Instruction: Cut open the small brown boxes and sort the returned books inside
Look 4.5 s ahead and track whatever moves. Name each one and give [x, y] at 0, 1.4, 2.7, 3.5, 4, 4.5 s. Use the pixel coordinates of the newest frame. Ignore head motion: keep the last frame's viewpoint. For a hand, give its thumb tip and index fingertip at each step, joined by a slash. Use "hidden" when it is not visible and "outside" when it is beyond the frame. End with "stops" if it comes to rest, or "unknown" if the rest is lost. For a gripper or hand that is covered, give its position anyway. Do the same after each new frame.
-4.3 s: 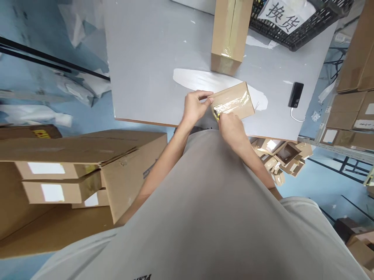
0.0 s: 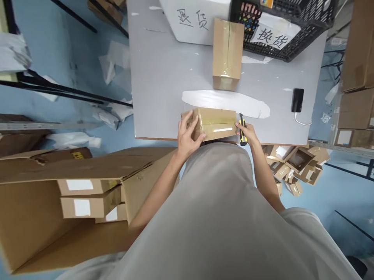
small brown cardboard box: [212, 124] [229, 119] [232, 122] [208, 123] [215, 121] [237, 119]
black and yellow utility knife: [243, 130] [221, 124] [275, 119] [246, 132] [248, 128] [264, 123]
left hand: [206, 136]/[200, 115] [213, 130]/[213, 115] [215, 129]/[213, 114] [190, 130]/[185, 115] [193, 130]/[188, 112] [219, 120]/[219, 113]
right hand: [233, 121]/[238, 126] [218, 125]/[223, 125] [261, 122]/[260, 122] [242, 119]/[242, 123] [236, 121]/[241, 123] [254, 116]/[259, 120]

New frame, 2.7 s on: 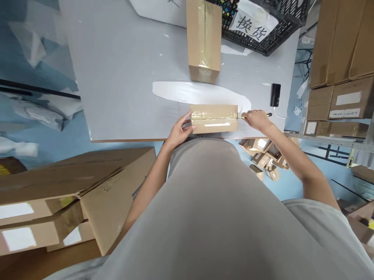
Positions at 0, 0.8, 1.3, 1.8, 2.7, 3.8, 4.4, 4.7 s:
small brown cardboard box: [214, 119] [188, 120] [195, 118] [220, 116] stops
black and yellow utility knife: [256, 115] [230, 129] [231, 125] [247, 120] [210, 125] [205, 132] [243, 126] [241, 121]
left hand: [196, 127]/[192, 111] [166, 130]/[159, 112] [171, 129]/[162, 109] [200, 118]/[200, 109] [204, 112]/[202, 106] [201, 113]/[201, 106] [227, 120]/[228, 113] [235, 126]/[238, 114]
right hand: [244, 119]/[243, 118] [224, 116]/[224, 120] [218, 118]/[224, 120] [237, 113]/[242, 117] [209, 129]/[207, 129] [207, 141]/[201, 141] [241, 126]/[239, 123] [240, 123]/[238, 117]

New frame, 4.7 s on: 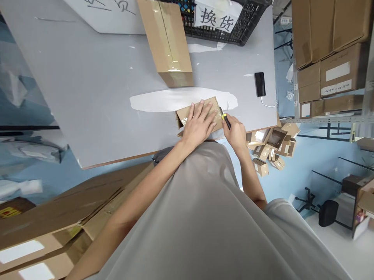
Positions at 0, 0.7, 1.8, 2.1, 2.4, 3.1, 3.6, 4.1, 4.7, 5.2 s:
small brown cardboard box: [200, 117] [200, 119] [201, 120] [199, 117] [197, 114] [197, 115] [196, 112] [201, 118] [199, 117] [209, 107]
black and yellow utility knife: [225, 118] [224, 119] [223, 120] [243, 149] [230, 120] [221, 118] [222, 115] [235, 117] [233, 120] [231, 123]
right hand: [224, 121]/[222, 115] [226, 125]/[225, 120] [227, 124]/[225, 119] [245, 151]/[243, 151] [230, 123]/[227, 116] [224, 124]/[222, 119] [226, 123]/[224, 119] [234, 119]/[236, 115] [208, 103]/[213, 97] [233, 97]/[229, 101]

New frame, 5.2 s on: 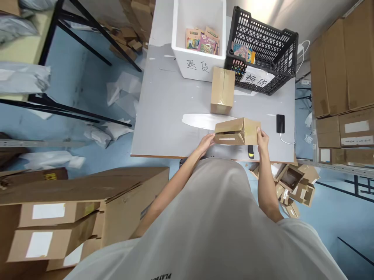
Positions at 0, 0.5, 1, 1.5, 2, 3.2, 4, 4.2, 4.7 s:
small brown cardboard box: [237, 132] [221, 134] [231, 142] [232, 137] [239, 137] [236, 145] [238, 163] stops
yellow and blue book: hidden hidden hidden hidden hidden hidden [223, 143] [225, 140] [228, 125]
white foam wrapping sheet: hidden [220, 137] [220, 137] [220, 137] [220, 137] [222, 139] [228, 143] [231, 140] [237, 125]
left hand: [215, 133]/[216, 135] [201, 142]/[201, 143] [202, 152]/[203, 141] [209, 150]/[214, 142] [202, 152]/[191, 139] [213, 150]/[214, 131] [212, 142]/[218, 143] [216, 138]/[225, 137] [221, 129]/[215, 121]
right hand: [258, 128]/[253, 131] [235, 134]/[233, 135] [235, 128]/[236, 125] [228, 125]/[225, 122] [236, 143]/[235, 136] [231, 139]/[226, 135] [230, 146]/[228, 139] [227, 143]/[226, 129] [235, 126]/[233, 120]

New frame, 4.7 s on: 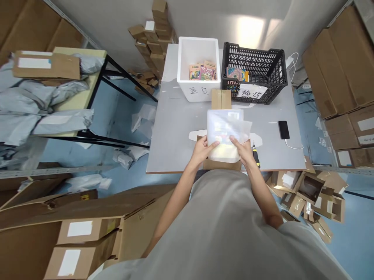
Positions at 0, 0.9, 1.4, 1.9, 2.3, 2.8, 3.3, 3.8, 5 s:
yellow and blue book: [225, 136] [226, 137] [233, 134] [230, 137] [226, 129] [226, 141] [205, 141] [218, 141] [226, 140]
white foam wrapping sheet: [227, 135] [214, 139] [224, 132] [224, 134] [211, 131] [226, 138] [239, 138] [228, 136] [222, 136]
left hand: [219, 141]/[215, 134] [217, 143]/[216, 143] [207, 140]/[204, 126] [219, 141]/[219, 140] [227, 149]/[229, 143] [214, 142]/[217, 139] [196, 146]/[195, 143] [200, 140]/[202, 137] [214, 139]/[222, 138]
right hand: [231, 136]/[230, 131] [226, 135]/[230, 132] [233, 134]/[233, 136] [235, 136]/[236, 135] [225, 139]/[228, 136] [238, 138]/[236, 138] [252, 137]/[248, 139] [258, 135]/[259, 126] [243, 135]/[246, 122]

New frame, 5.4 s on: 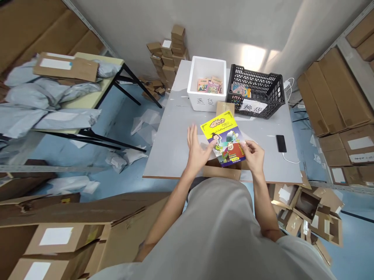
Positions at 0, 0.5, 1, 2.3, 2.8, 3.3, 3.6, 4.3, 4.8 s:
yellow and blue book: [224, 139] [226, 136] [239, 137] [229, 145] [224, 138] [226, 145] [227, 144] [230, 148] [226, 150]
left hand: [218, 142]/[210, 130] [221, 149]/[220, 146] [228, 153]/[223, 141] [212, 147]/[212, 143] [221, 150]/[219, 144] [212, 147]/[212, 143] [214, 149]/[216, 149] [218, 148]/[214, 140] [210, 147]/[211, 146]
right hand: [240, 142]/[239, 143] [241, 144]/[241, 141] [240, 144]/[237, 144] [239, 149]/[235, 147] [230, 145]/[232, 137] [233, 146]/[231, 144] [235, 143]/[235, 136] [238, 148]/[234, 147] [235, 153]/[232, 148]

